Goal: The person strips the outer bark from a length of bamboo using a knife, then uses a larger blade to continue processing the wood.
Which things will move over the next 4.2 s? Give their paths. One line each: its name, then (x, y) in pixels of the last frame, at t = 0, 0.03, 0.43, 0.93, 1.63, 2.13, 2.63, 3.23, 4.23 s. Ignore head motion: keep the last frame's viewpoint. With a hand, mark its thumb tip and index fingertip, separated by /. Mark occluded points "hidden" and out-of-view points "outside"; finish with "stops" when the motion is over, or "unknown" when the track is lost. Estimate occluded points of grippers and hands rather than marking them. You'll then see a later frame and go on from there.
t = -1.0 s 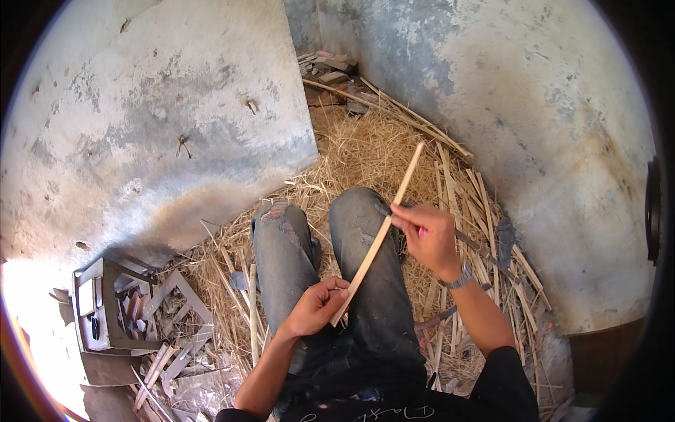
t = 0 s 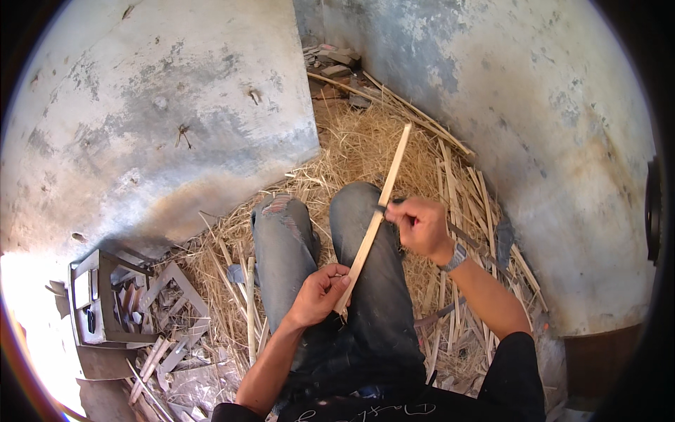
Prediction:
pale bamboo strip: (377, 219) (376, 219) (377, 220) (377, 218) (379, 219) (375, 236) (374, 236) (382, 235) (365, 246)
small knife: (389, 211) (393, 202) (387, 221) (378, 258) (391, 252) (408, 157) (384, 218) (413, 224) (422, 196)
left hand: (348, 277)/(353, 276) (349, 278)/(354, 276) (352, 276)/(356, 278) (355, 275)/(356, 278) (353, 278)/(350, 280) (344, 304)/(338, 302) (354, 302)/(349, 303) (334, 304)/(331, 302) (310, 312)/(307, 312)
right hand: (395, 209)/(393, 211) (396, 207)/(395, 209) (396, 225)/(393, 228) (386, 271)/(379, 265) (395, 256)/(395, 251) (411, 160)/(412, 159) (390, 219)/(390, 216) (419, 232)/(415, 217) (421, 198)/(423, 183)

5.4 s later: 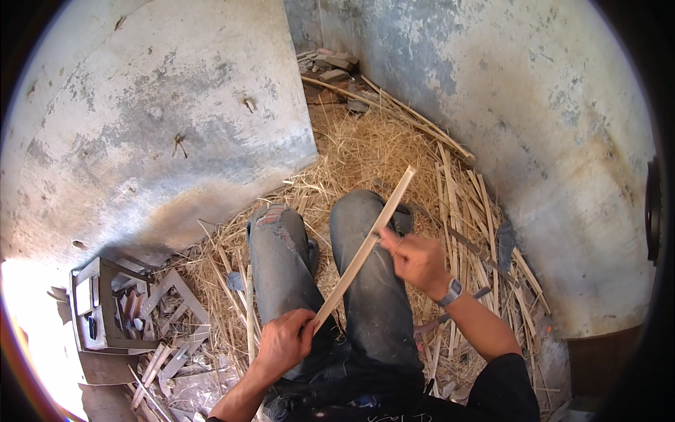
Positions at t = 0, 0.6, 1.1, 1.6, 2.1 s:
pale bamboo strip: (363, 253) (365, 257) (357, 260) (349, 270) (358, 262)
small knife: (383, 237) (418, 244) (409, 245) (384, 268) (390, 263)
left hand: (314, 321)/(311, 319) (327, 324)/(320, 315) (349, 311)/(342, 301) (357, 297)/(341, 288) (345, 291)/(342, 285)
right hand: (392, 243)/(386, 225) (419, 253)/(413, 245) (411, 248)/(412, 263) (385, 271)/(395, 277) (386, 266)/(407, 277)

